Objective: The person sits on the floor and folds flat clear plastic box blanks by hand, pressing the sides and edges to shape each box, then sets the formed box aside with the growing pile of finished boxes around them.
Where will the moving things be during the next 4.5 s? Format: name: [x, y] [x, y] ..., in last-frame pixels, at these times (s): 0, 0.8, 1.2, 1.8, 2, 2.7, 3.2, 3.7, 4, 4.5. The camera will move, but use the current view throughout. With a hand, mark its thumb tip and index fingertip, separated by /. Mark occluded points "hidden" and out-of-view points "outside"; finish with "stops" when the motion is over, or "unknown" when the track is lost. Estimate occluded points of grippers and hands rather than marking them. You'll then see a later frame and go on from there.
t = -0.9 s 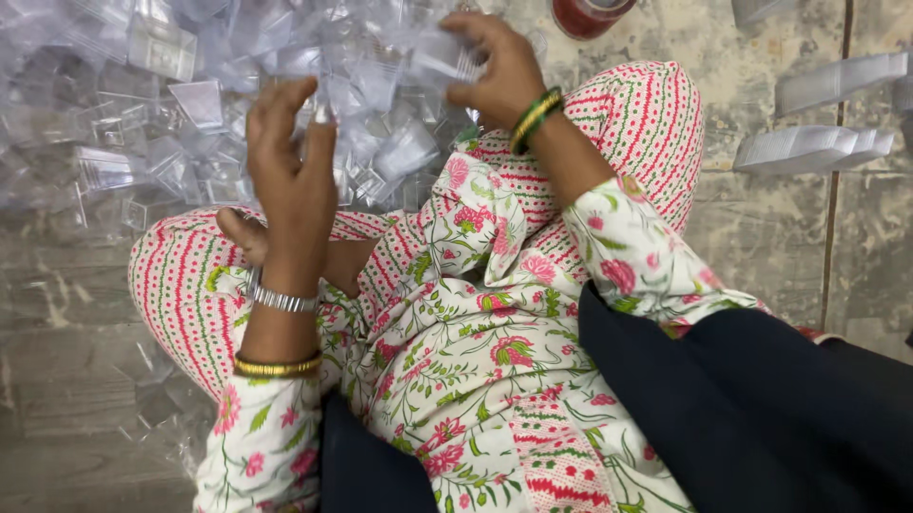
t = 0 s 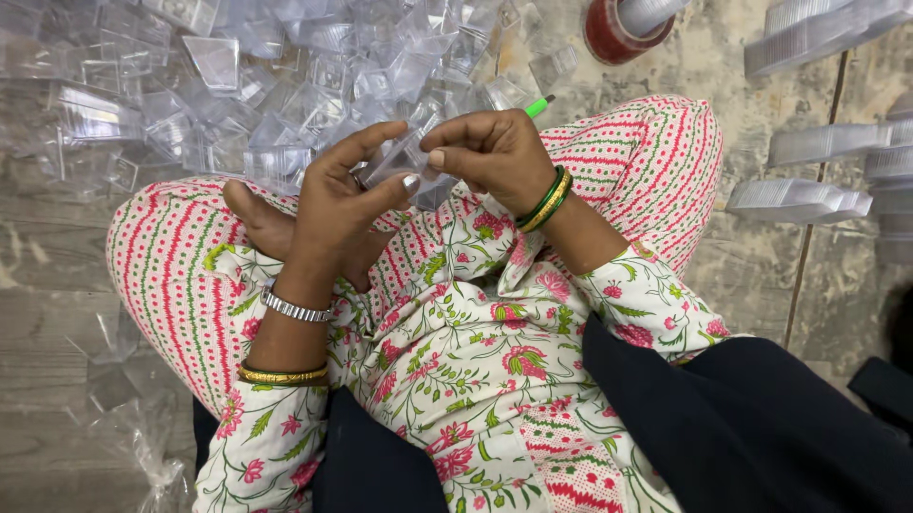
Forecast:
stack of clear plastic boxes: [385, 164] [361, 155] [342, 149] [349, 152] [356, 158] [412, 176] [417, 173] [412, 181] [414, 182] [378, 150]
clear plastic box: [415, 145] [495, 55] [497, 58] hidden hidden hidden hidden hidden hidden hidden
clear plastic box: [427, 144] [427, 144] [427, 144] [406, 148] [441, 115] [442, 172] [443, 158] [440, 174] [442, 174] [515, 90]
left hand: [407, 180]/[400, 125] [369, 136]/[345, 111] [316, 105]/[330, 112] [368, 116]/[361, 114] [382, 130]/[371, 126] [427, 179]/[423, 125] [421, 171]/[410, 132] [429, 174]/[429, 123] [426, 176]/[427, 125] [377, 128]/[362, 85]
right hand: [438, 156]/[427, 147] [531, 56]/[524, 49] [485, 93]/[484, 81] [410, 153]/[415, 126] [445, 110]/[448, 91] [458, 157]/[441, 140] [464, 147]/[448, 133] [465, 154]/[438, 147] [464, 158]/[441, 150] [558, 74]/[540, 61]

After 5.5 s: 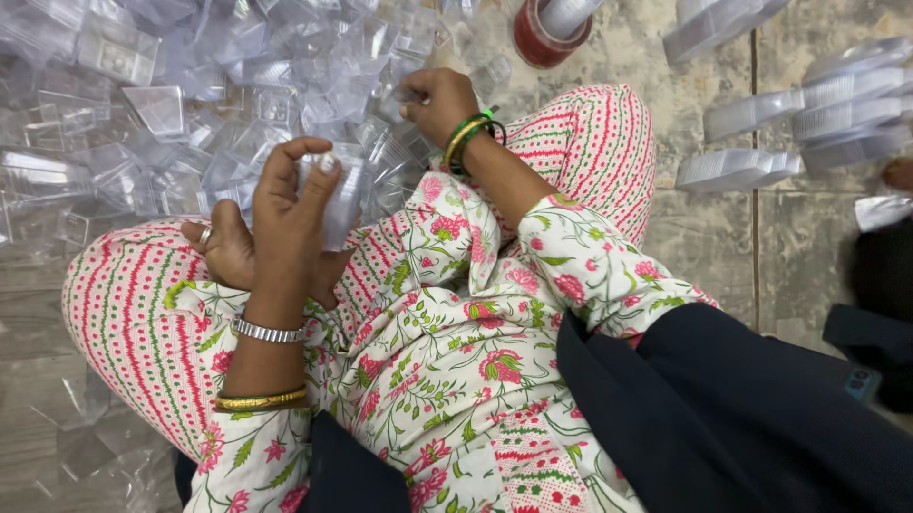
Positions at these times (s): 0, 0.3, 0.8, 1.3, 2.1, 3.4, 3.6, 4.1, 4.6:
stack of clear plastic boxes: [337, 197] [354, 202] [349, 197] [336, 195] [351, 208] [371, 206] [371, 206] [372, 203] [360, 196]
clear plastic box: [392, 103] [394, 136] [387, 120] hidden hidden hidden hidden hidden hidden
clear plastic box: hidden hidden hidden [383, 149] [395, 128] [395, 161] [395, 161] [399, 150] [435, 92]
left hand: [332, 164]/[327, 149] [359, 179]/[352, 162] [324, 155]/[347, 140] [261, 144]/[300, 125] [346, 168]/[349, 150] [380, 187]/[374, 142] [378, 187]/[375, 145] [376, 189]/[363, 153] [352, 179]/[344, 133]
right hand: [403, 110]/[401, 93] [415, 126]/[405, 111] [418, 123]/[400, 106] [393, 161]/[399, 145] [417, 121]/[417, 103] [413, 159]/[398, 147] [413, 157]/[398, 148] [426, 145]/[409, 134] [459, 67]/[446, 69]

